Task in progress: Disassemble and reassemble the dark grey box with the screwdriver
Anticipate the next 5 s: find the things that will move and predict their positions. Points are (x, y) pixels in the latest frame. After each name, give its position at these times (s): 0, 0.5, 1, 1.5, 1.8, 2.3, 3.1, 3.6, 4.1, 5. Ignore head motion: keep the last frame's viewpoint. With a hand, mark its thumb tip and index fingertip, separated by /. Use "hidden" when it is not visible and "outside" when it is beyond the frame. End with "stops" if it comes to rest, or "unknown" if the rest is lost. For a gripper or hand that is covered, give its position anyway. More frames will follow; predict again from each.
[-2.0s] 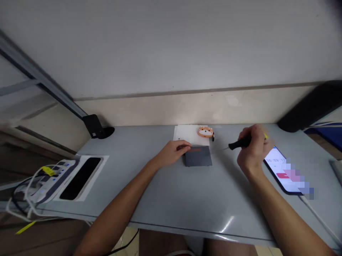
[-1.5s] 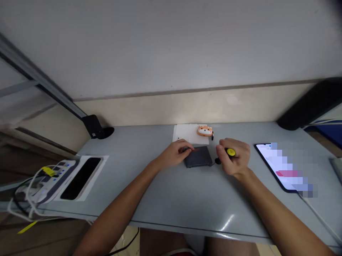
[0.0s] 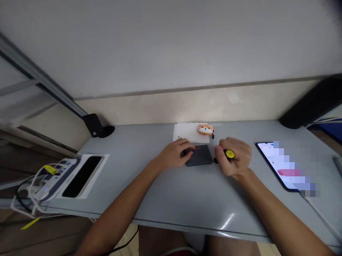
black and yellow screwdriver: (223, 156) (225, 155) (208, 162) (209, 161) (207, 161) (207, 160) (206, 160) (206, 159) (207, 160) (209, 160)
left hand: (191, 152)/(196, 151) (191, 152)/(195, 151) (191, 153)/(195, 152) (191, 153)/(195, 152) (191, 153)/(196, 152) (192, 153)/(195, 152) (191, 153)/(195, 152) (192, 152)/(195, 152) (192, 152)/(196, 152) (192, 161)/(196, 152)
right hand: (216, 145)/(228, 161) (220, 143)/(225, 159) (203, 151)/(207, 166) (203, 150)/(208, 166) (202, 150)/(208, 166) (201, 150)/(208, 165) (201, 150)/(208, 165) (200, 150)/(208, 164) (201, 150)/(207, 165) (204, 150)/(212, 165)

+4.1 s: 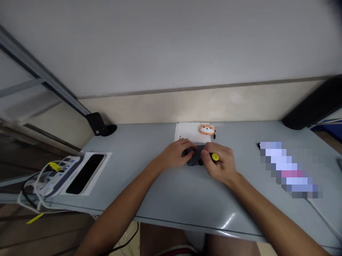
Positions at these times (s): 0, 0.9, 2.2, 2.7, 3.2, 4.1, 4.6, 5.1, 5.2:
black and yellow screwdriver: (208, 159) (211, 159) (229, 142) (229, 143) (231, 142) (242, 139) (253, 140) stops
dark grey box with circuit board: (198, 155) (200, 155) (207, 157) stops
left hand: (193, 152)/(197, 151) (193, 160)/(198, 151) (194, 153)/(201, 151) (194, 154)/(199, 154) (196, 155)/(199, 154) (179, 137)/(182, 137) (208, 156)/(212, 151) (204, 159)/(216, 160) (205, 159)/(216, 160)
right hand: (202, 149)/(209, 164) (206, 149)/(213, 164) (237, 124)/(229, 140) (237, 124)/(229, 141) (241, 124)/(231, 140) (256, 121)/(244, 136) (265, 119)/(255, 137) stops

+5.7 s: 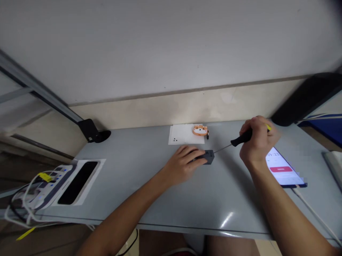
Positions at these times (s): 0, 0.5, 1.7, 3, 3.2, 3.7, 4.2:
black and yellow screwdriver: (242, 139) (240, 140) (232, 139) (240, 136) (245, 134) (235, 135) (232, 135)
left hand: (196, 159)/(205, 162) (195, 160)/(203, 163) (195, 151)/(196, 153) (181, 143)/(184, 142) (193, 160)/(198, 152) (199, 165)/(203, 157) (201, 175)/(202, 157)
right hand: (250, 121)/(243, 136) (249, 121)/(242, 136) (244, 121)/(234, 136) (253, 120)/(244, 132) (258, 116)/(251, 128) (245, 117)/(238, 129) (238, 118)/(232, 130)

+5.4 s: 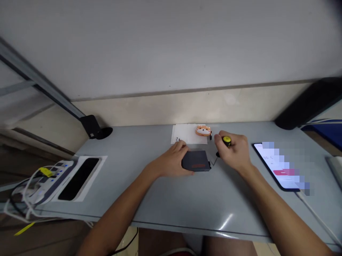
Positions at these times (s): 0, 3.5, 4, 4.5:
black and yellow screwdriver: (222, 148) (223, 143) (219, 142) (204, 139)
right hand: (216, 136)/(227, 149) (213, 135)/(214, 148) (209, 136)/(211, 146) (208, 131)/(201, 131)

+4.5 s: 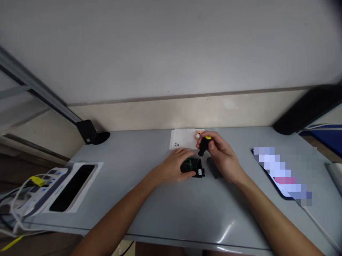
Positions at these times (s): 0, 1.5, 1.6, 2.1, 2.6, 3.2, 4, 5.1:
black and yellow screwdriver: (204, 146) (209, 148) (210, 149) (210, 145) (207, 143) (206, 144) (206, 145) (210, 144)
left hand: (195, 173)/(199, 157) (196, 175)/(196, 171) stops
right hand: (208, 139)/(200, 138) (220, 129)/(210, 139) (216, 132)/(212, 141) (217, 126)/(213, 136) (214, 124)/(208, 132) (216, 123)/(206, 135) (210, 130)/(207, 141) (218, 124)/(211, 136)

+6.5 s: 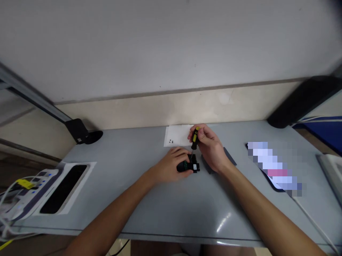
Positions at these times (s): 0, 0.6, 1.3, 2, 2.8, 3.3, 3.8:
right hand: (197, 128)/(194, 132) (198, 126)/(192, 133) (206, 125)/(198, 140) stops

